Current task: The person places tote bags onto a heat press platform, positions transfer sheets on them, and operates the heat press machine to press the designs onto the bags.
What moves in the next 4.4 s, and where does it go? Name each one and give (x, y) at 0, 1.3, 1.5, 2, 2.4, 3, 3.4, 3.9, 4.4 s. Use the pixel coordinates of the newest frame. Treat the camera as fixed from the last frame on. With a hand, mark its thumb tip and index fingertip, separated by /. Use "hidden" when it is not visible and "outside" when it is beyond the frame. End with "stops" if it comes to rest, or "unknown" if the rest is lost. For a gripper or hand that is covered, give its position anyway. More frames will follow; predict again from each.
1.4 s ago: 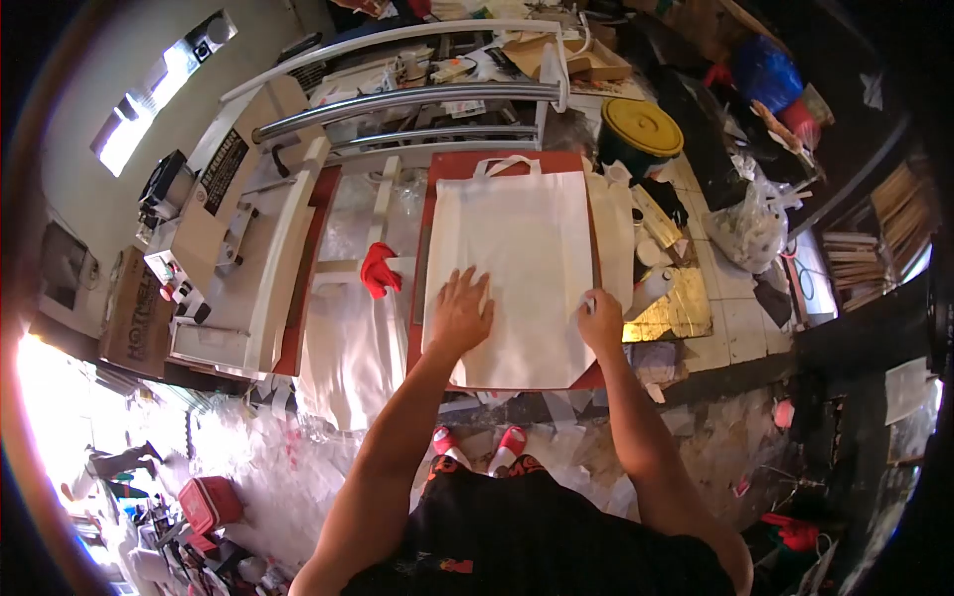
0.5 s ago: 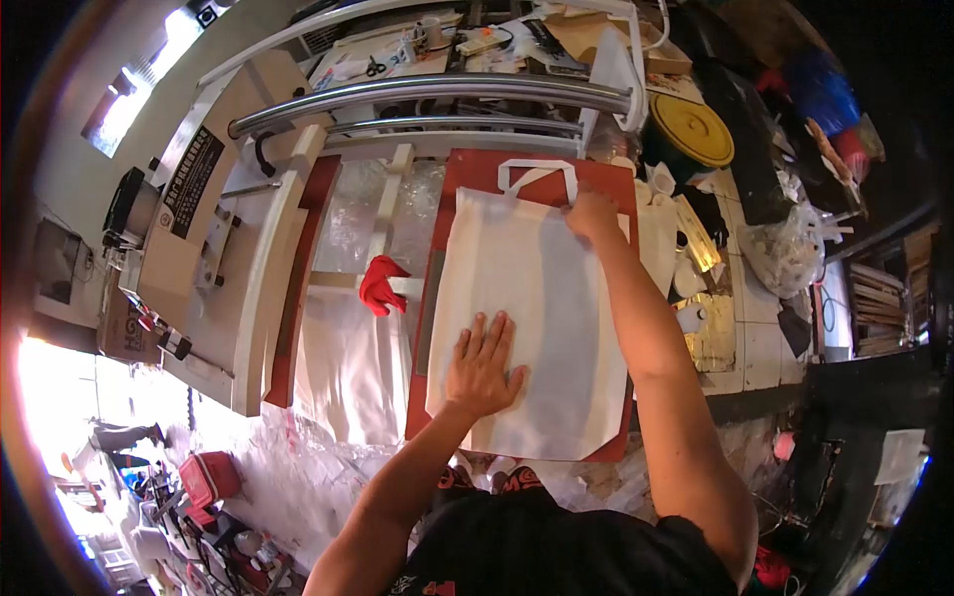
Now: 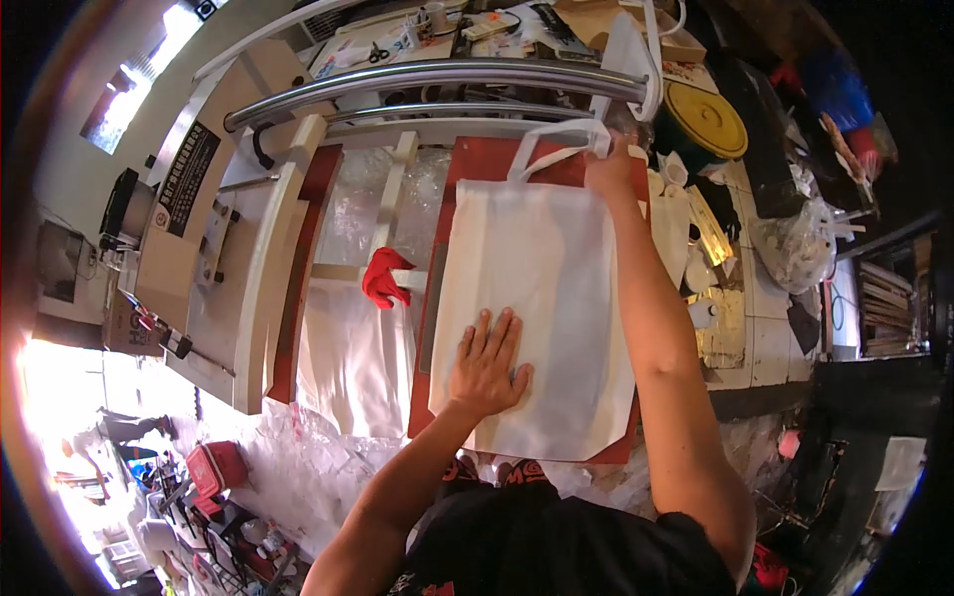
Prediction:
white tote bag: (534, 313) (539, 328) (534, 331) (538, 331) (531, 342) stops
right hand: (580, 150)/(599, 132) (620, 401)/(631, 402) (620, 400)/(627, 402) (643, 400)/(641, 400) (564, 439)/(568, 438) (523, 401)/(536, 393) (526, 401)/(531, 402) (537, 420)/(540, 425) (547, 499)/(550, 496)

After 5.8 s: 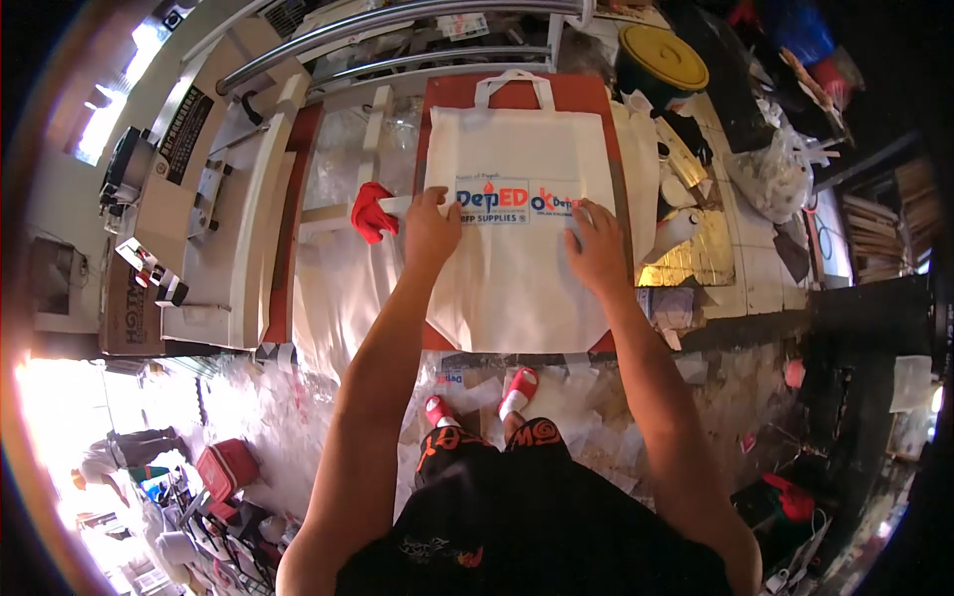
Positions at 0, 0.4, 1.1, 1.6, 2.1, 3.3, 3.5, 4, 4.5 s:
sliding heat press head with control panel: (201, 197) (201, 197) (201, 197) (210, 206) (251, 190) (517, 186) (528, 196) (552, 224) (552, 224)
left hand: (455, 203)/(447, 191) (456, 233)/(456, 211) (341, 271)/(332, 248) (191, 302)/(172, 286) (229, 292)/(215, 296) (450, 397)/(452, 373) (396, 443)/(394, 429) (353, 513)/(350, 506) (433, 527)/(438, 529)
right hand: (569, 229)/(578, 204) (570, 230)/(577, 205) (570, 230)/(573, 203) (571, 231)/(574, 204) (573, 234)/(581, 206) (545, 353)/(538, 310) (527, 331)/(506, 303) (505, 341)/(500, 318) (433, 418)/(426, 413)

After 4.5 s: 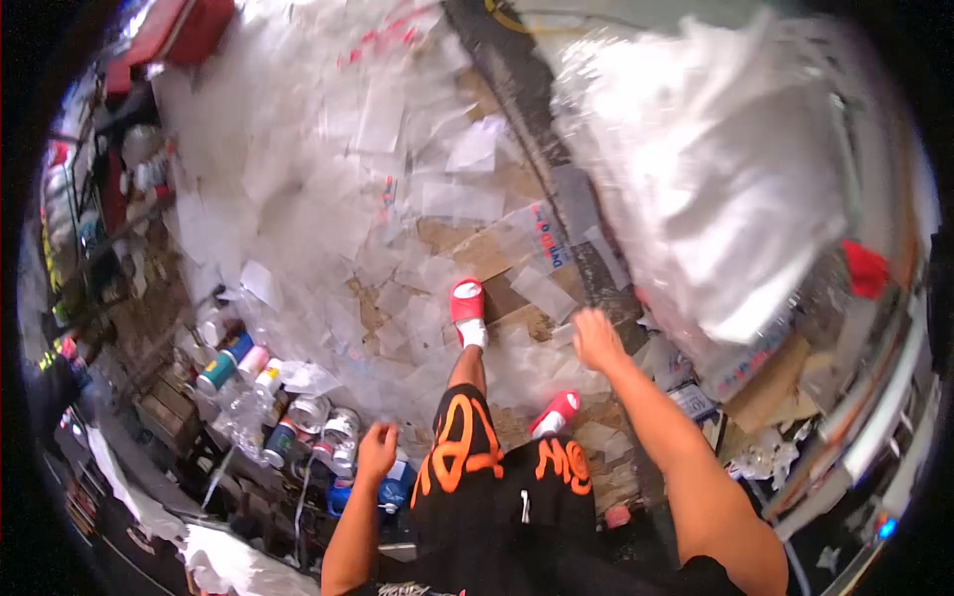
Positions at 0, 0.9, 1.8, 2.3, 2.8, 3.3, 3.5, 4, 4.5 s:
DepEd logo transfer sheet: (546, 238) (547, 348) (693, 361) (750, 364) (752, 353) hidden hidden hidden hidden
left hand: (394, 428)/(393, 429) (398, 471)/(396, 472) (453, 483)/(446, 481) (395, 478)/(393, 476) (404, 479)/(400, 478) (443, 487)/(435, 483) (471, 487)/(460, 481) unknown
right hand: (576, 332)/(577, 317) (598, 366)/(601, 364) (743, 377)/(742, 373) (752, 387)/(755, 389) (746, 394)/(750, 391) (747, 406)/(750, 403) (743, 452)/(740, 447) (885, 411)/(879, 408) unknown

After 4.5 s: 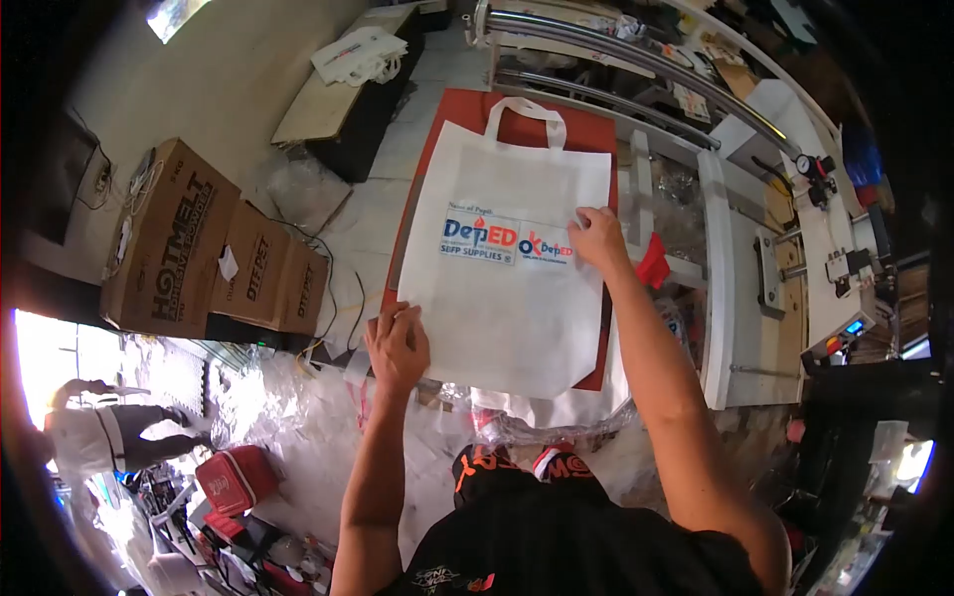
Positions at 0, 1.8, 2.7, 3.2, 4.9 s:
white tote bag: hidden (588, 361) (597, 375) (642, 472) (508, 257)
left hand: (416, 322)/(417, 307) (381, 456)/(375, 447) (528, 447)/(523, 439) (558, 427)/(557, 391) (330, 345)/(318, 330)
right hand: (574, 219)/(581, 208) (625, 380)/(632, 376) (653, 411)/(647, 395) (778, 427)/(766, 405) (663, 393)/(663, 391)

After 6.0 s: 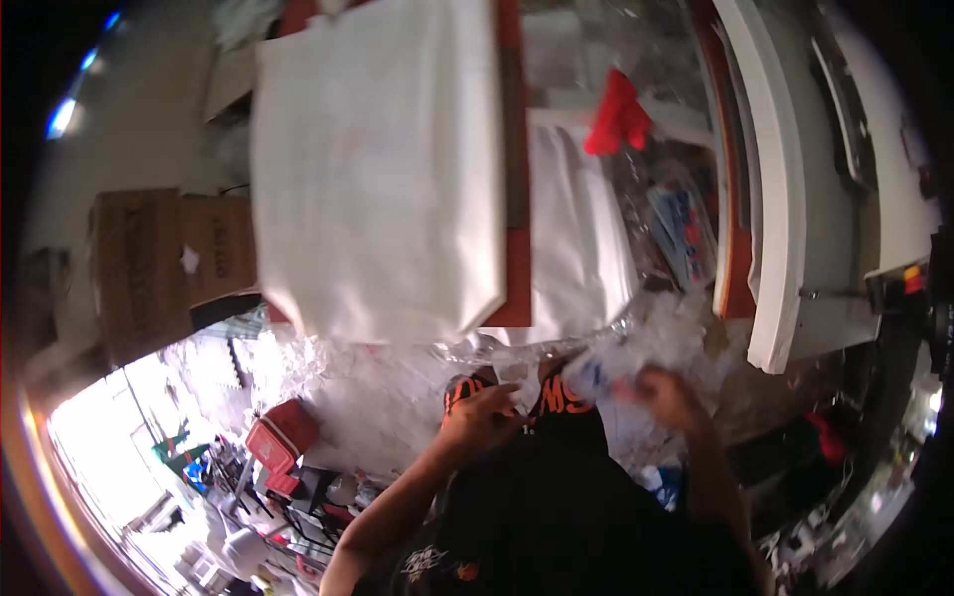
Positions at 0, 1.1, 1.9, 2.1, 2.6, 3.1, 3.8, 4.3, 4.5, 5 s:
DepEd logo transfer sheet: hidden hidden hidden hidden hidden hidden (807, 168) (807, 168) (807, 168) (774, 148)
sliding heat press head with control panel: (842, 164) (842, 164) (842, 164) (842, 164) (850, 121) (777, 93) (357, 88) (303, 98) stops
DepEd logo transfer sheet: (596, 375) (363, 137) (349, 138) (349, 137) (349, 137) (349, 137) hidden hidden hidden hidden
left hand: (518, 420)/(511, 387) (272, 154)/(279, 153) (267, 208)/(252, 174) (217, 256)/(196, 227) (293, 374)/(295, 368) (375, 415)/(376, 412) (479, 480)/(479, 477) (505, 498)/(510, 498) (501, 476)/(506, 474) (594, 470)/(586, 466)
right hand: (638, 386)/(641, 383) (405, 190)/(411, 138) (398, 189)/(409, 131) (544, 230)/(578, 175) (867, 272)/(880, 276) (787, 313)/(808, 304) (302, 350)/(298, 324) (708, 378)/(714, 362) (828, 291)/(829, 283) (836, 153)/(839, 146)

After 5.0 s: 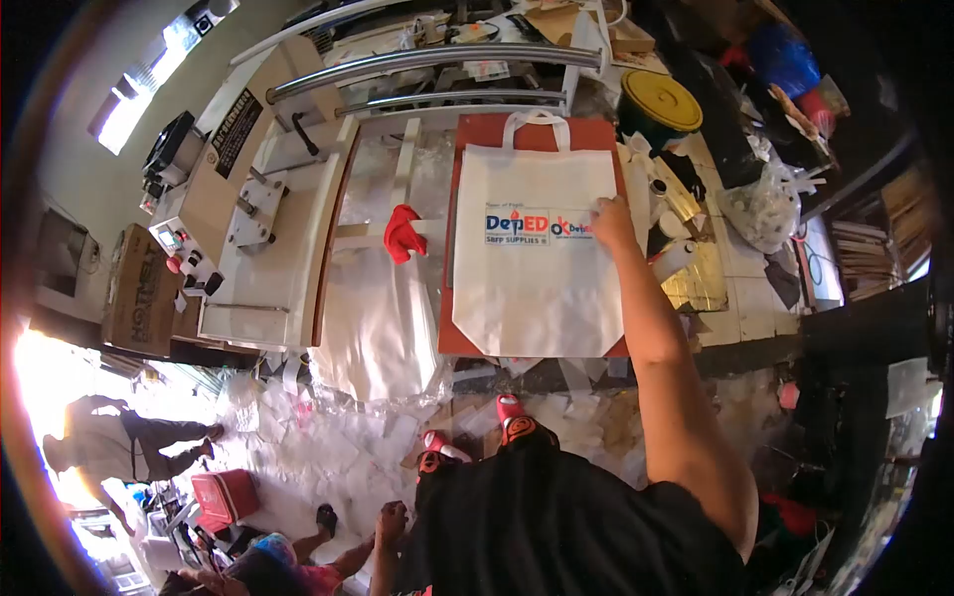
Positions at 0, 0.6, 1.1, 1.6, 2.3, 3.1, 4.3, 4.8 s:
DepEd logo transfer sheet: (540, 226) (415, 495) (365, 437) hidden hidden hidden hidden hidden
white tote bag: hidden hidden (379, 322) (381, 352) (412, 386) (593, 111) (542, 245) (544, 241)
left hand: (400, 500)/(401, 500) (393, 492)/(393, 490) (374, 556)/(376, 557) (339, 473)/(349, 478) (376, 435)/(381, 422) (370, 148)/(353, 122) (511, 184)/(503, 159) (472, 287)/(460, 259)
right hand: (596, 203)/(601, 196) (434, 403)/(441, 399) (417, 341)/(435, 336) (416, 372)/(418, 362) (440, 404)/(444, 382) (840, 211)/(846, 179) (566, 261)/(578, 229) (574, 259)/(583, 231)

